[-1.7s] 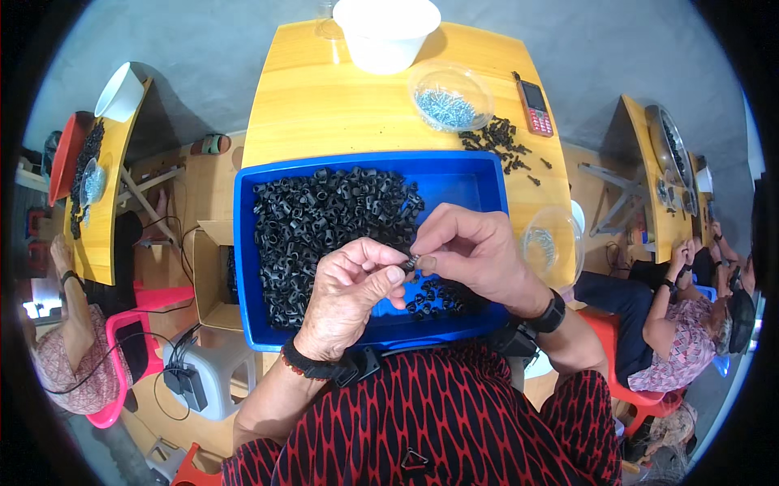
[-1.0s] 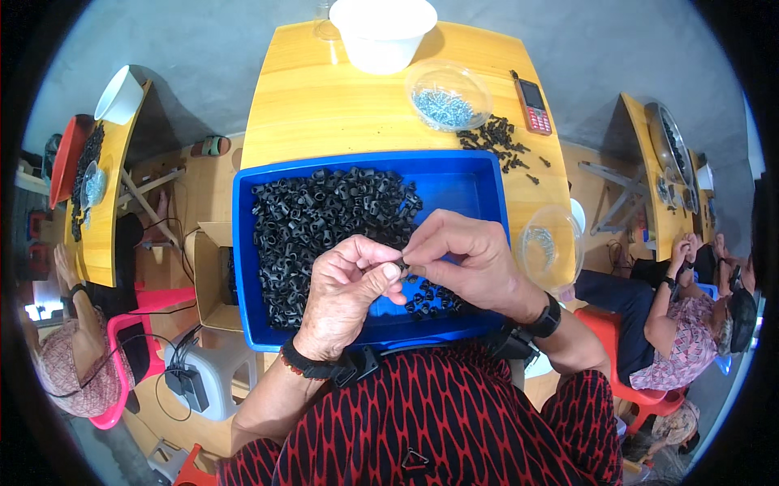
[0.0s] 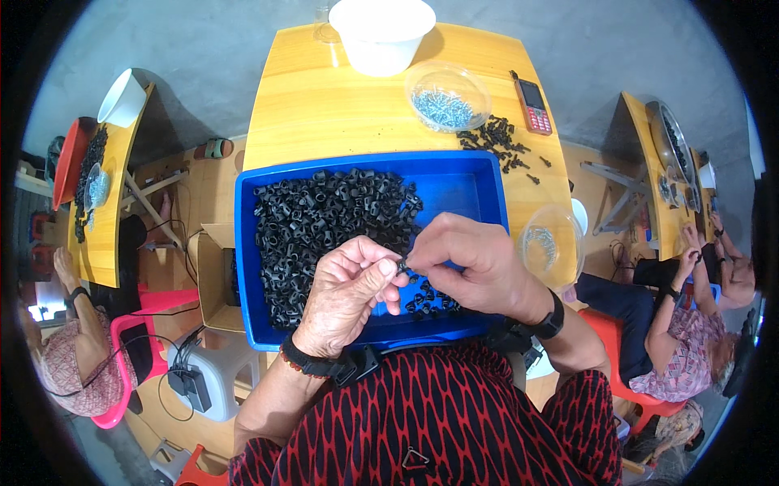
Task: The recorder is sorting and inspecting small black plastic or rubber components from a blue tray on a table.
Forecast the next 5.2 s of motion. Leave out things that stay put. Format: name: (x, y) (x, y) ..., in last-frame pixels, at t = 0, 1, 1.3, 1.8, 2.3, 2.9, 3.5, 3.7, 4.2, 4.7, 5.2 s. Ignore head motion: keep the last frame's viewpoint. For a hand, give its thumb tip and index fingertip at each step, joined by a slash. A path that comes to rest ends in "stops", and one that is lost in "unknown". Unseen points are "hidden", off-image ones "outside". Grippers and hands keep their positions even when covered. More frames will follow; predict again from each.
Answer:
black plastic housing: (400, 265) (400, 263) (377, 246) (329, 233) (348, 234) (385, 253) (394, 256) (394, 257) (394, 259) (391, 256) hidden
left hand: (389, 260)/(390, 261) (385, 261)/(394, 252) (360, 246)/(373, 239) (317, 240)/(328, 223) (334, 238)/(347, 218) (375, 253)/(382, 245) (386, 260)/(389, 251) (386, 262)/(389, 252) (389, 261)/(391, 251) (385, 257)/(384, 254) (391, 259)/(392, 253)
right hand: (422, 266)/(422, 263) (418, 267)/(418, 261) (435, 245)/(433, 239) (413, 265)/(409, 259) (411, 279)/(414, 271) (420, 254)/(420, 248) (412, 249)/(399, 235) (412, 252)/(394, 242) (410, 256)/(390, 245) (409, 267)/(391, 239) (392, 277)/(409, 259)

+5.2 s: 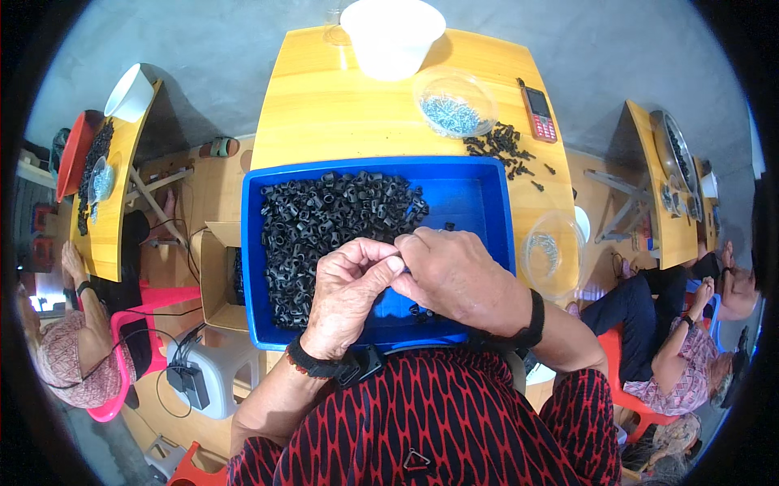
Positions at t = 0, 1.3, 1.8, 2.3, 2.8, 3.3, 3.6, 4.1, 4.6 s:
black plastic housing: hidden hidden hidden hidden (422, 314) (423, 274) (417, 267) (427, 283) (406, 262)
small metal spring: hidden hidden hidden hidden hidden hidden hidden (533, 259) (482, 234)
left hand: (397, 261)/(399, 255) (248, 294)/(250, 283) (200, 297)/(198, 296) (302, 322)/(321, 312) (409, 312)/(405, 302) (427, 279)/(420, 267) (420, 271)/(413, 259) (426, 286)/(422, 272) (402, 264)/(403, 253)
right hand: (398, 279)/(415, 261) (411, 272)/(414, 268) (417, 272)/(420, 261) (391, 318)/(396, 308) (436, 331)/(444, 314) (534, 257)/(533, 250) (522, 258)/(522, 253) (538, 265)/(540, 259) (488, 239)/(479, 220)

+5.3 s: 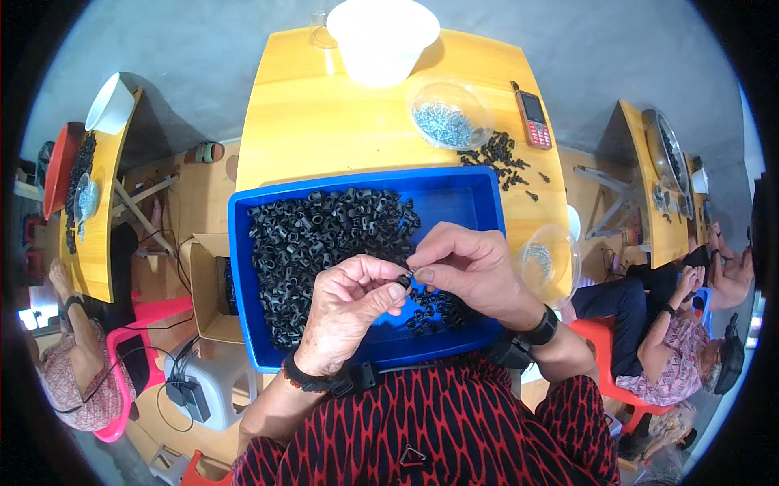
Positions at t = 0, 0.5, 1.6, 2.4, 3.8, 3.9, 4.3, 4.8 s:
black plastic housing: (403, 281) (401, 278) (400, 281) (403, 285) (385, 266) (392, 270) (398, 273) (398, 273)
small black plastic cap: hidden hidden hidden hidden (418, 273) (417, 268) (405, 266) (402, 270)
left hand: (400, 288)/(399, 275) (400, 285)/(397, 274) (398, 285)/(395, 276) (402, 289)/(398, 277) (383, 271)/(380, 262) (388, 274)/(386, 264) (392, 276)/(393, 269) (392, 275)/(392, 266)
right hand: (420, 271)/(414, 262) (419, 278)/(413, 269) (424, 285)/(411, 279) (420, 288)/(421, 284) (429, 283)/(425, 267) (425, 277)/(424, 265) (417, 271)/(410, 259) (420, 273)/(403, 264)

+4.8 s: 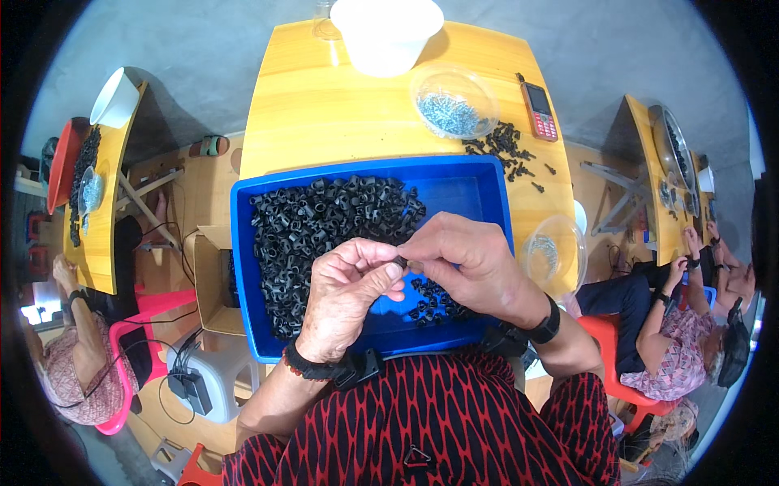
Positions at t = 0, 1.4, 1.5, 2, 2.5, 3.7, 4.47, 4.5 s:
black plastic housing: (400, 262) (402, 259) (405, 261) (400, 264) (345, 267) (215, 304) hidden hidden
small black plastic cap: (404, 259) (410, 257) (410, 257) (384, 260) (350, 263) hidden hidden hidden
left hand: (394, 264)/(395, 255) (401, 266)/(399, 258) (402, 270)/(400, 262) (405, 274)/(403, 273) (330, 271)/(341, 275) (207, 305)/(213, 305) (334, 325)/(337, 303) (350, 323)/(352, 299)
right hand: (423, 262)/(405, 252) (405, 283)/(410, 254) (404, 280)/(409, 249) (398, 286)/(414, 267) (455, 225)/(444, 216) (424, 264)/(426, 258) (407, 308)/(401, 298) (406, 315)/(400, 305)

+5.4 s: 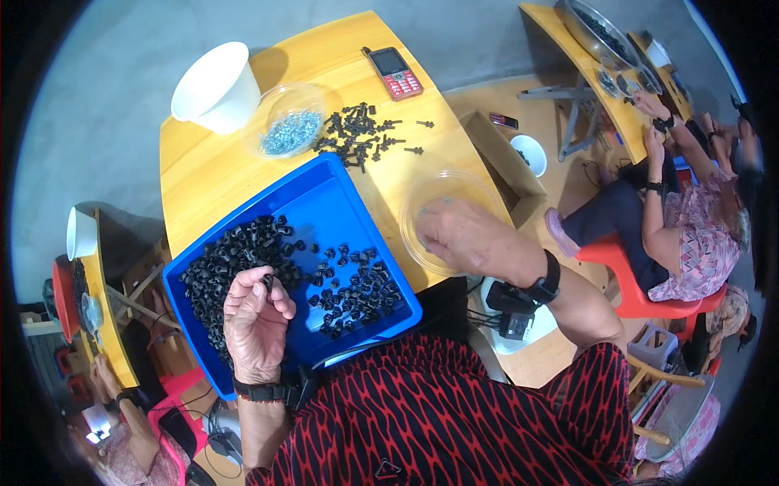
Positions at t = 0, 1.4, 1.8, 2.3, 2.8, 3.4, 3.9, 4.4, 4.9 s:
black plastic housing: (268, 281) (263, 281) (265, 282) (269, 282) (286, 285) stops
small metal spring: hidden hidden hidden (400, 231) (333, 254) (293, 270) (287, 275) (283, 280) hidden
left hand: (255, 285)/(264, 270) (251, 285)/(260, 272) (253, 287)/(262, 273) (258, 286)/(265, 273) (278, 287)/(283, 277) (284, 288)/(285, 276) (286, 287)/(287, 276) (285, 289)/(282, 277) (280, 289)/(281, 276)
right hand: (431, 244)/(436, 239) (450, 237)/(437, 231) (441, 238)/(429, 230) (406, 231)/(398, 224) (342, 252)/(332, 245) (303, 269)/(290, 262) (298, 279)/(285, 269) (295, 282)/(279, 276) (297, 283)/(277, 275)

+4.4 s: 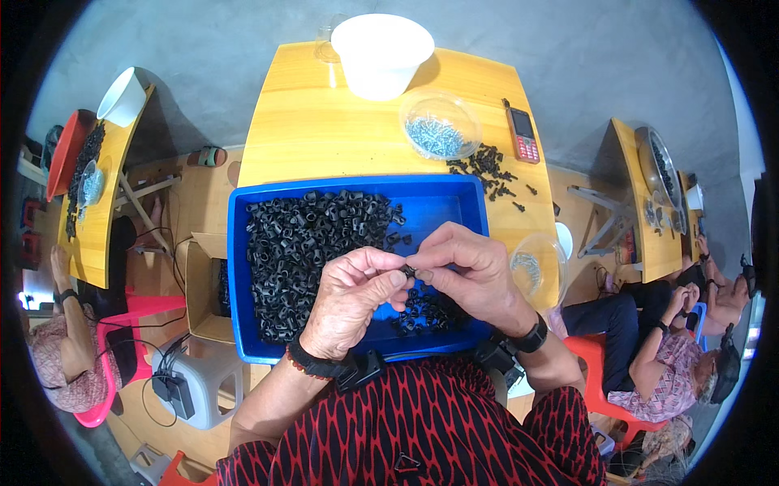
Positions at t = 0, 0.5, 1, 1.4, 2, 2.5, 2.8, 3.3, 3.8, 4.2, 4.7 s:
black plastic housing: (407, 271) (404, 270) (349, 245) (361, 255) (371, 260) (379, 261) (380, 261) (381, 264) stops
left hand: (399, 275)/(400, 262) (396, 273)/(399, 261) (344, 253)/(347, 243) (354, 259)/(355, 248) (367, 261)/(370, 253) (371, 262)/(374, 253) (373, 266)/(372, 254) (379, 270)/(375, 262) stops
right hand: (420, 273)/(414, 262) (420, 274)/(414, 260) (438, 239)/(434, 232) (425, 253)/(424, 243) (384, 262)/(373, 249) (395, 257)/(387, 251) (394, 257)/(389, 248) (398, 262)/(392, 251) stops

